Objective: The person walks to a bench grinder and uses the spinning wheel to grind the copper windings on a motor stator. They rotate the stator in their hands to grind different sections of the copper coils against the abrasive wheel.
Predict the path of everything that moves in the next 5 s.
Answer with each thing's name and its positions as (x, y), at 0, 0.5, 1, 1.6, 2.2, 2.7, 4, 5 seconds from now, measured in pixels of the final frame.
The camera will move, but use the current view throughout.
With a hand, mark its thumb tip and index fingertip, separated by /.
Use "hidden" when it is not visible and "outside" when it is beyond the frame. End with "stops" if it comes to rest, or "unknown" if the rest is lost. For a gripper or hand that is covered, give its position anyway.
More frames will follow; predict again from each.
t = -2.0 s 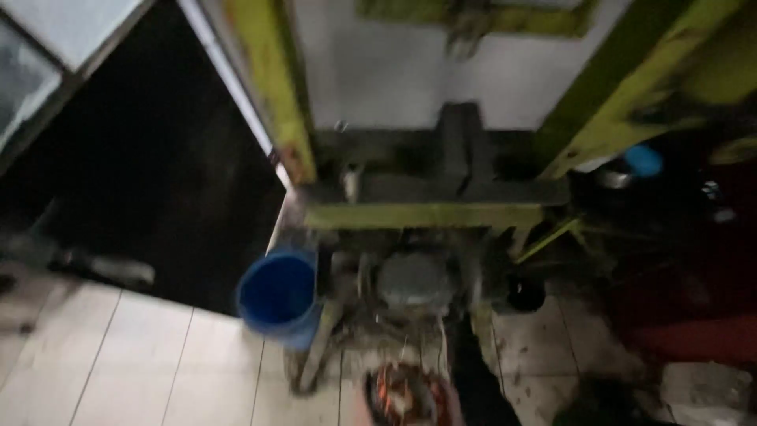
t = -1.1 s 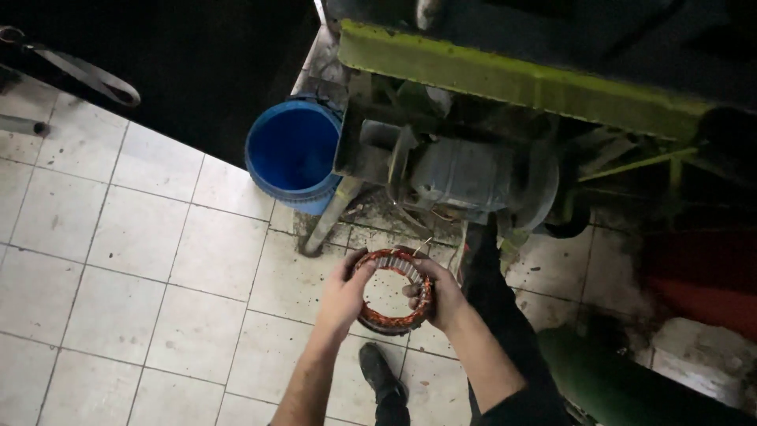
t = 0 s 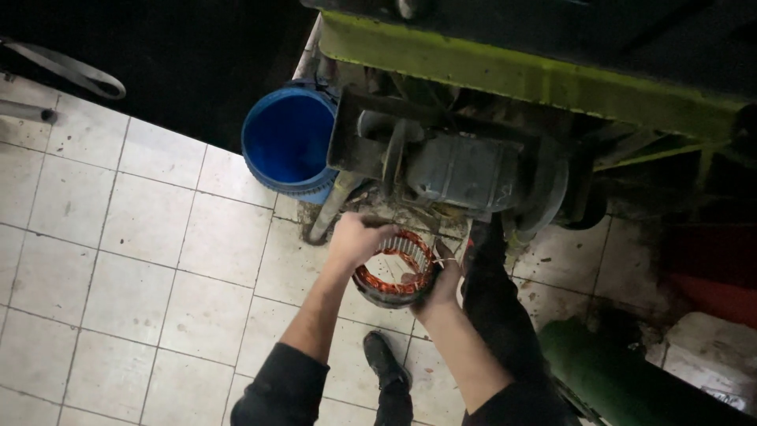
motor stator with copper windings: (394, 267) (378, 258) (375, 253) (374, 251) (371, 249) (369, 267) (399, 250) (400, 251)
left hand: (394, 230)/(388, 227) (388, 222)/(371, 220) (383, 216)/(370, 213) (384, 212)/(375, 211) (381, 212)/(376, 207) (368, 224)/(366, 222) (388, 211)/(390, 212) (391, 211)/(390, 211)
right hand: (439, 242)/(412, 238) (429, 244)/(391, 236) (427, 237)/(388, 229) (426, 239)/(389, 230) (422, 235)/(387, 227) (418, 238)/(386, 238) (432, 227)/(429, 216) (435, 228)/(430, 216)

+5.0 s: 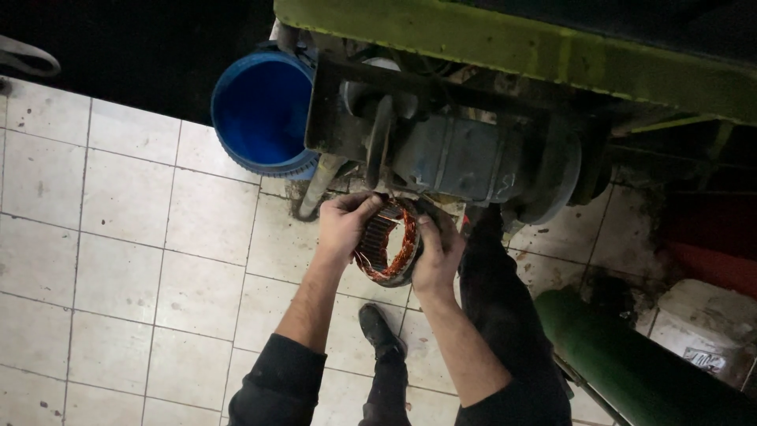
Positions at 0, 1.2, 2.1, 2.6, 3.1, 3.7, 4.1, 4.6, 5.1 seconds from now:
motor stator with copper windings: (388, 241) (391, 244) (391, 245) (387, 252) (358, 250) (357, 242) (355, 242) (357, 238) (351, 240)
left hand: (378, 198)/(377, 196) (384, 202)/(383, 198) (384, 203)/(383, 197) (382, 212)/(378, 204) (357, 212)/(348, 213) (356, 204)/(351, 206) (350, 207)/(346, 204) (356, 202)/(353, 201) (350, 213)/(341, 207)
right hand: (426, 219)/(421, 203) (432, 225)/(426, 212) (432, 224)/(425, 212) (429, 224)/(416, 222) (397, 239)/(370, 222) (393, 229)/(364, 207) (385, 233)/(358, 206) stops

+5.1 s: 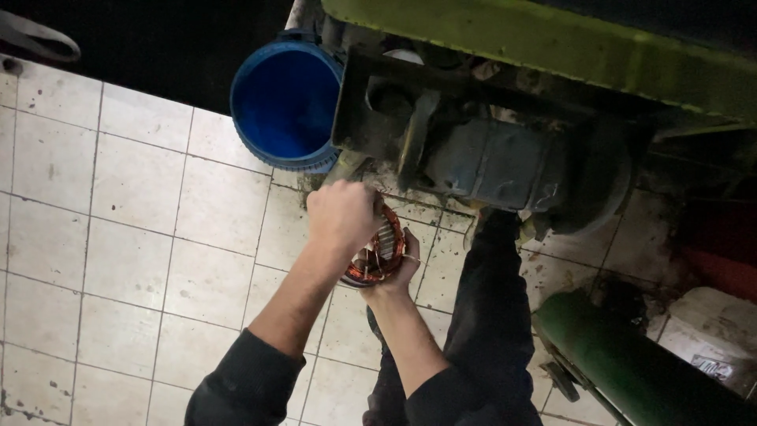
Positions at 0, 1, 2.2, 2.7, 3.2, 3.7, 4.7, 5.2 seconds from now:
motor stator with copper windings: (371, 245) (413, 278) (428, 248) (431, 249) (430, 251) (427, 265) (376, 273) (360, 251)
left hand: (372, 217)/(363, 211) (394, 236)/(400, 222) (408, 201)/(406, 199) (411, 202)/(408, 200) (412, 206)/(410, 203) (377, 243)/(378, 234) (330, 244)/(364, 243) (319, 220)/(335, 217)
right hand: (409, 232)/(380, 210) (459, 241)/(437, 237) (479, 216)/(460, 199) (484, 221)/(460, 200) (483, 224)/(457, 208) (471, 249)/(461, 236) (412, 236)/(404, 230) (403, 219)/(397, 208)

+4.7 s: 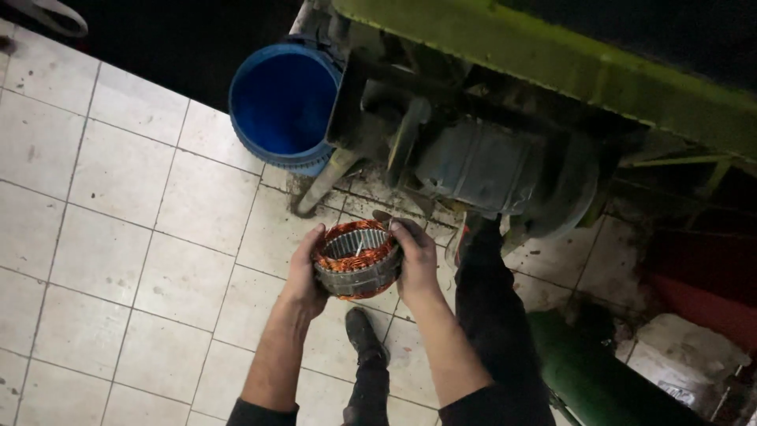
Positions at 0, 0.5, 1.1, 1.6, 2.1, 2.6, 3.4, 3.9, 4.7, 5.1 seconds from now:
motor stator with copper windings: (357, 259) (344, 237) (342, 227) (345, 226) (346, 227) (345, 230) (341, 264) (355, 257) (357, 226) (354, 224)
left hand: (315, 226)/(348, 230) (306, 202)/(321, 203) (307, 189)/(325, 192) (310, 188)/(331, 194) (311, 193)/(334, 202) (312, 196)/(335, 204) (317, 256)/(314, 236) (308, 239)/(312, 228) (317, 212)/(313, 196) (317, 208)/(312, 191)
right hand: (395, 226)/(387, 221) (388, 210)/(382, 200) (389, 204)/(380, 198) (393, 203)/(386, 197) (392, 202)/(384, 197) (389, 203)/(382, 200) (374, 228)/(375, 219) (407, 234)/(389, 225) (438, 218)/(389, 203) (430, 213)/(389, 201)

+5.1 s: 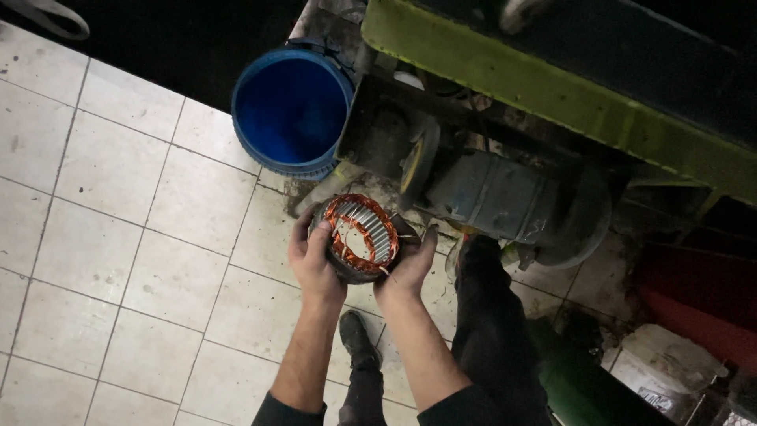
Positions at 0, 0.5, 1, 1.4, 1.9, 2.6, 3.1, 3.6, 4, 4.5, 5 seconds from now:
motor stator with copper windings: (360, 239) (358, 237) (356, 237) (357, 237) (353, 239) (353, 293) (380, 320) (383, 282) (363, 262) stops
left hand: (324, 224)/(317, 205) (318, 224)/(318, 204) (315, 225)/(316, 206) (314, 225)/(317, 207) (312, 230)/(314, 212) (314, 311)/(298, 288) (375, 275)/(367, 250) (410, 242)/(403, 237) (387, 228)/(382, 218) (389, 223)/(386, 213) (390, 221)/(386, 213)
right hand: (437, 230)/(394, 215) (436, 228)/(397, 215) (434, 228)/(400, 212) (434, 227)/(400, 214) (430, 229)/(395, 218) (422, 255)/(356, 253) (441, 266)/(382, 273) (448, 250)/(396, 249) (433, 237)/(380, 232) (436, 236)/(383, 231) (437, 231)/(384, 226)

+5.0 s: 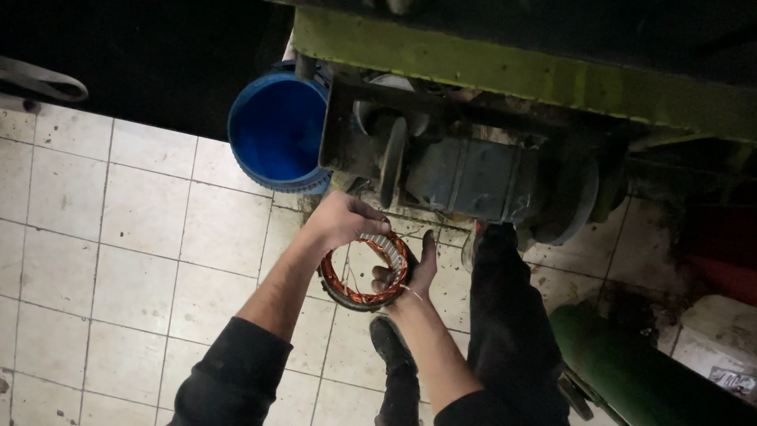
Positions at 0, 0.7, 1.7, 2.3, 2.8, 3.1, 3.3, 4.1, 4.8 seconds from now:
motor stator with copper windings: (364, 267) (427, 275) (412, 258) (414, 262) (410, 264) (418, 255) stops
left hand: (384, 230)/(381, 222) (402, 231)/(402, 232) (396, 216)/(392, 211) (396, 220)/(394, 214) (396, 229)/(393, 222) (385, 231)/(390, 225) (391, 225)/(393, 224) (396, 216)/(402, 212) (404, 225)/(407, 221)
right hand: (436, 233)/(383, 235) (471, 240)/(448, 235) (463, 225)/(435, 217) (465, 227)/(442, 236) (460, 238)/(441, 225) (423, 258)/(445, 241) (429, 269)/(453, 242) (440, 271)/(449, 245) (449, 257)/(468, 231)

